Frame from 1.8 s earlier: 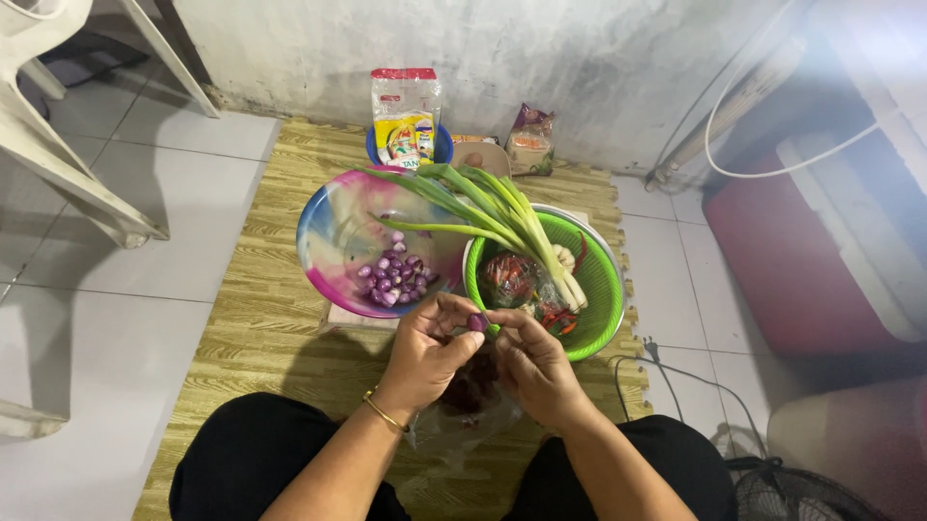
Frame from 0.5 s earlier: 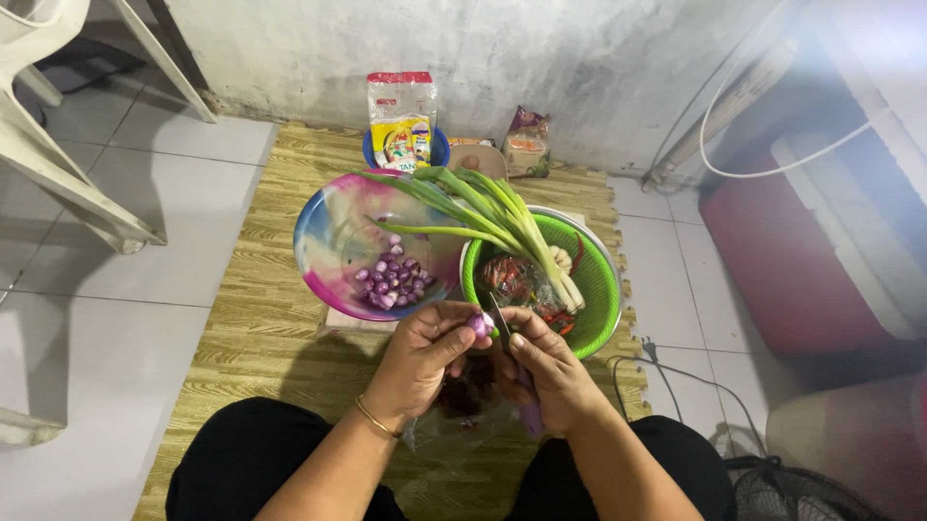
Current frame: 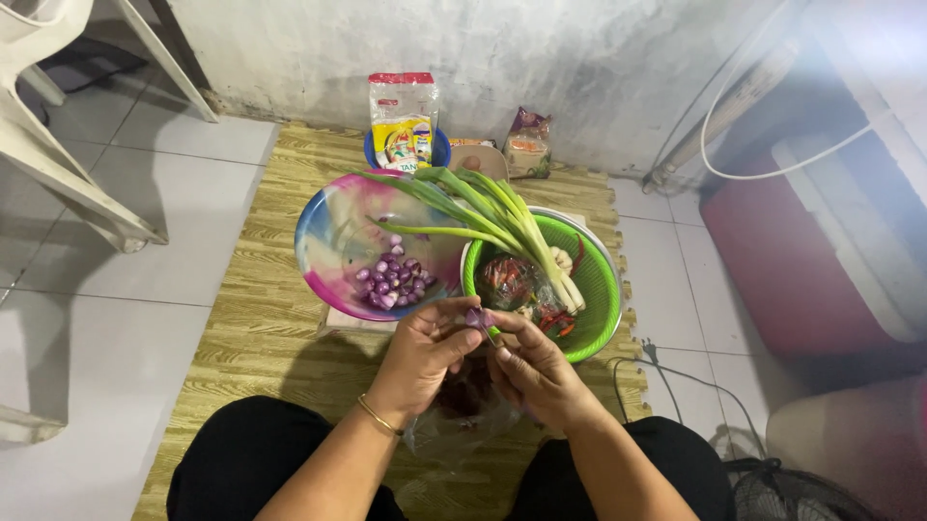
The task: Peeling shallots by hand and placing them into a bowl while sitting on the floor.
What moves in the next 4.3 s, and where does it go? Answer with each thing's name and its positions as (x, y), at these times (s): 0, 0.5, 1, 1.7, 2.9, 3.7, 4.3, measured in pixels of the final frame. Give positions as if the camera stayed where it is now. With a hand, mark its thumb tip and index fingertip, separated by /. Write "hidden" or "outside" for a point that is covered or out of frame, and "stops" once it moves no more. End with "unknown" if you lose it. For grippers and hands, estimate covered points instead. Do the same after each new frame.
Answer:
small knife with purple handle: (500, 349) (505, 344) (506, 354) (507, 342) (520, 347) (533, 342) (535, 342)
left hand: (477, 341)/(474, 304) (471, 330)/(470, 299) (471, 336)/(471, 312) (481, 337)/(469, 302) (470, 329)/(475, 304) (466, 326)/(483, 316) (464, 322)/(475, 306)
right hand: (501, 353)/(486, 316) (508, 338)/(491, 308) (504, 350)/(493, 291) (514, 335)/(496, 306) (520, 330)/(502, 295) (536, 325)/(520, 289) (542, 326)/(524, 291)

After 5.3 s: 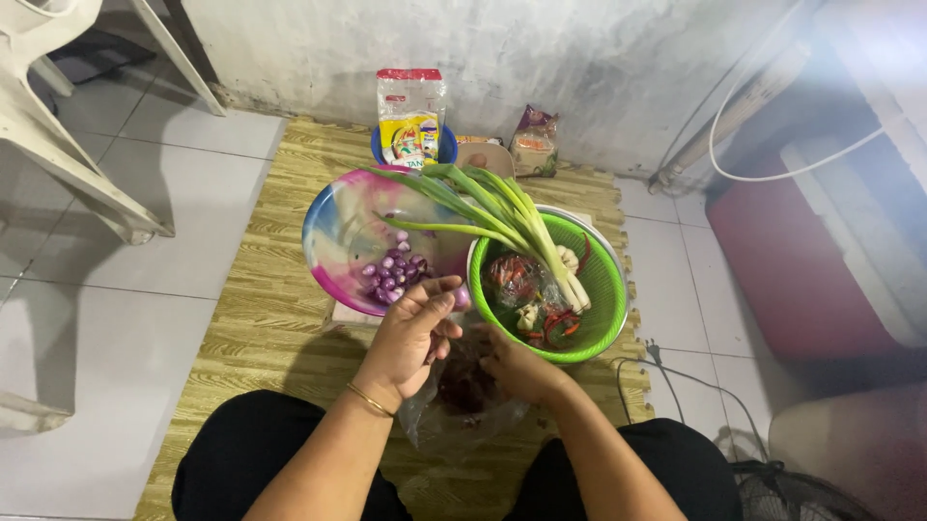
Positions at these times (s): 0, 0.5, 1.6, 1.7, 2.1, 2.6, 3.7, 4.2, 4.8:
small knife with purple handle: hidden hidden (469, 314) (468, 305) (468, 296) (474, 321) (483, 332) (484, 334) (483, 325)
purple shallot: (461, 298) (478, 334) (442, 329) hidden hidden hidden hidden hidden hidden
purple shallot: hidden hidden hidden hidden hidden (438, 312) (463, 309) (466, 318) (474, 325)
left hand: (448, 297)/(456, 282) (473, 325)/(483, 322) (432, 318)/(436, 325) (410, 309)/(414, 314) (415, 327)/(402, 305) (454, 330)/(428, 269) (466, 331)/(461, 300) (471, 338)/(465, 311) (480, 344)/(474, 318)
right hand: (485, 366)/(476, 332) (477, 365)/(482, 365) (437, 329)/(436, 318) (440, 306)/(437, 302) (447, 289)/(444, 283) (485, 323)/(463, 295) (491, 346)/(473, 310) (489, 344)/(476, 317) (491, 337)/(483, 327)

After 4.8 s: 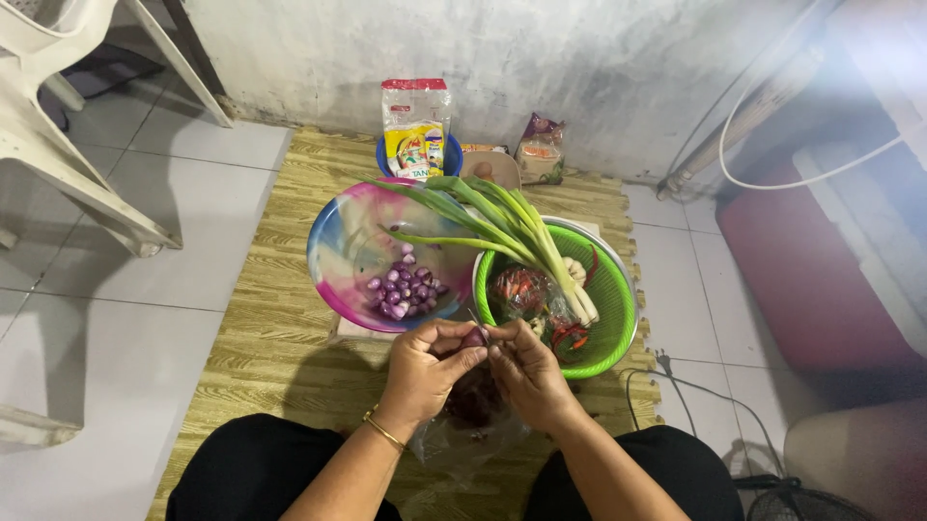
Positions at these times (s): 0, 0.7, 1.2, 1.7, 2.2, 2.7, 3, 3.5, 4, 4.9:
small knife with purple handle: (485, 339) (479, 356) (517, 337) (496, 352) (494, 348) (497, 345) (502, 349) (521, 355) (502, 348) (493, 357)
purple shallot: (475, 339) (473, 333) (469, 343) (457, 321) (468, 332) (474, 334) (478, 337) (480, 348) (472, 331) (474, 334)
left hand: (481, 358)/(475, 332) (464, 334)/(471, 316) (459, 337)/(476, 326) (462, 339)/(454, 313) (473, 347)/(471, 325) (479, 352)/(475, 330) (482, 357)/(479, 333) (477, 362)/(492, 325) (475, 339)/(473, 314) (472, 352)/(473, 322)
right hand: (493, 351)/(485, 340) (494, 371)/(485, 357) (525, 334)/(514, 320) (507, 361)/(486, 347) (499, 357)/(486, 319) (501, 351)/(488, 328) (505, 347)/(494, 339) (521, 338)/(506, 327) (514, 357)/(494, 321) (502, 367)/(484, 333)

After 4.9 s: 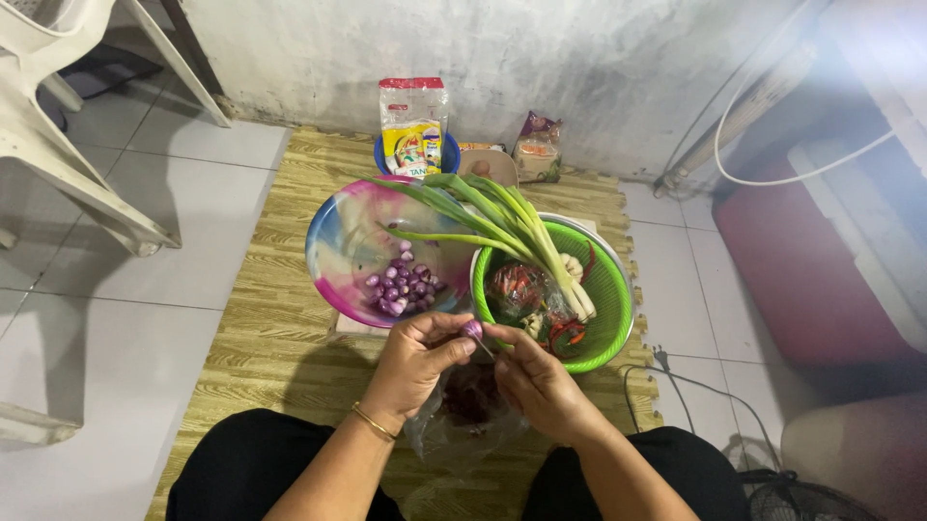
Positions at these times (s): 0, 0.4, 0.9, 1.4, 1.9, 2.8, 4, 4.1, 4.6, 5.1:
small knife with purple handle: (491, 355) (495, 357) (494, 347) (505, 345) (499, 351) (507, 370) (496, 356) (494, 352) (513, 363) (518, 368)
right hand: (500, 365)/(482, 331) (499, 361)/(489, 334) (502, 355)/(488, 338) (509, 343)/(497, 328) (504, 356)/(488, 323) (508, 361)/(488, 321) (500, 356)/(485, 323) (499, 356)/(480, 331) (509, 347)/(491, 326) (511, 349)/(494, 324)

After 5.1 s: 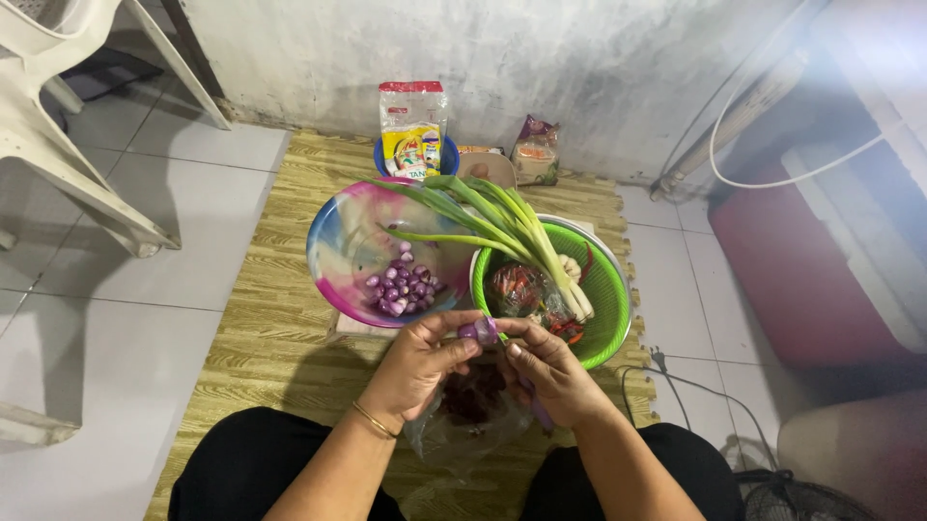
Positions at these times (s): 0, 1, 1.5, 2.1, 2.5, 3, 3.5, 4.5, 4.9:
small knife with purple handle: (519, 368) hidden hidden (455, 318) (463, 311) (451, 317) (496, 313) (578, 305) (572, 300)
purple shallot: (469, 333) (389, 288) (400, 292) (437, 323) hidden hidden hidden hidden hidden
left hand: (474, 351)/(478, 318) (387, 287)/(379, 279) (398, 292)/(387, 283) (432, 329)/(436, 311) (410, 318)/(399, 301) (413, 315)/(404, 296) (466, 305)/(457, 288) (519, 335)/(513, 327) (522, 315)/(508, 319)
right hand: (512, 349)/(495, 325) (473, 373)/(467, 365) (461, 371)/(465, 358) (440, 340)/(429, 317) (439, 316)/(437, 312) (439, 342)/(433, 309) (506, 336)/(503, 306) (561, 320)/(559, 293) (558, 316)/(560, 291)

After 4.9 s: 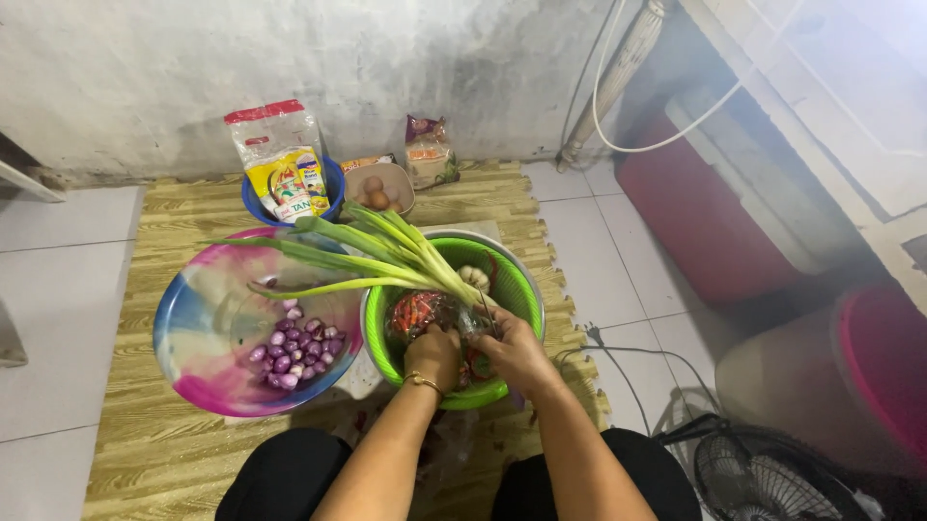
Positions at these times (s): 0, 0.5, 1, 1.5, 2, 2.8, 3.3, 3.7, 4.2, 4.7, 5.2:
small knife with purple handle: (490, 320) (491, 347) (467, 350) (452, 361) (443, 367) (445, 364) (447, 363) (450, 362) (462, 357) (471, 356) (455, 354)
partial garlic bulb: hidden (453, 319) (432, 331) (417, 345) (410, 352) (411, 353) (411, 350) (417, 349) (442, 324) (434, 346) (426, 368)
left hand: (449, 338)/(438, 344) (457, 344)/(463, 296) (430, 356)/(423, 303) (412, 370)/(411, 338) (411, 378)/(400, 353) (415, 371)/(404, 353) (417, 373)/(405, 354) (419, 373)/(409, 354) (421, 365)/(417, 343) (411, 360)/(405, 328) (415, 350)/(412, 322)
right hand: (476, 343)/(476, 311) (461, 328)/(461, 315) (437, 345)/(435, 311) (422, 365)/(415, 315) (411, 356)/(401, 328) (426, 340)/(412, 325) (429, 338)/(416, 325) (432, 336)/(418, 326) (454, 316)/(434, 313) (435, 351)/(442, 330) (424, 351)/(421, 331)

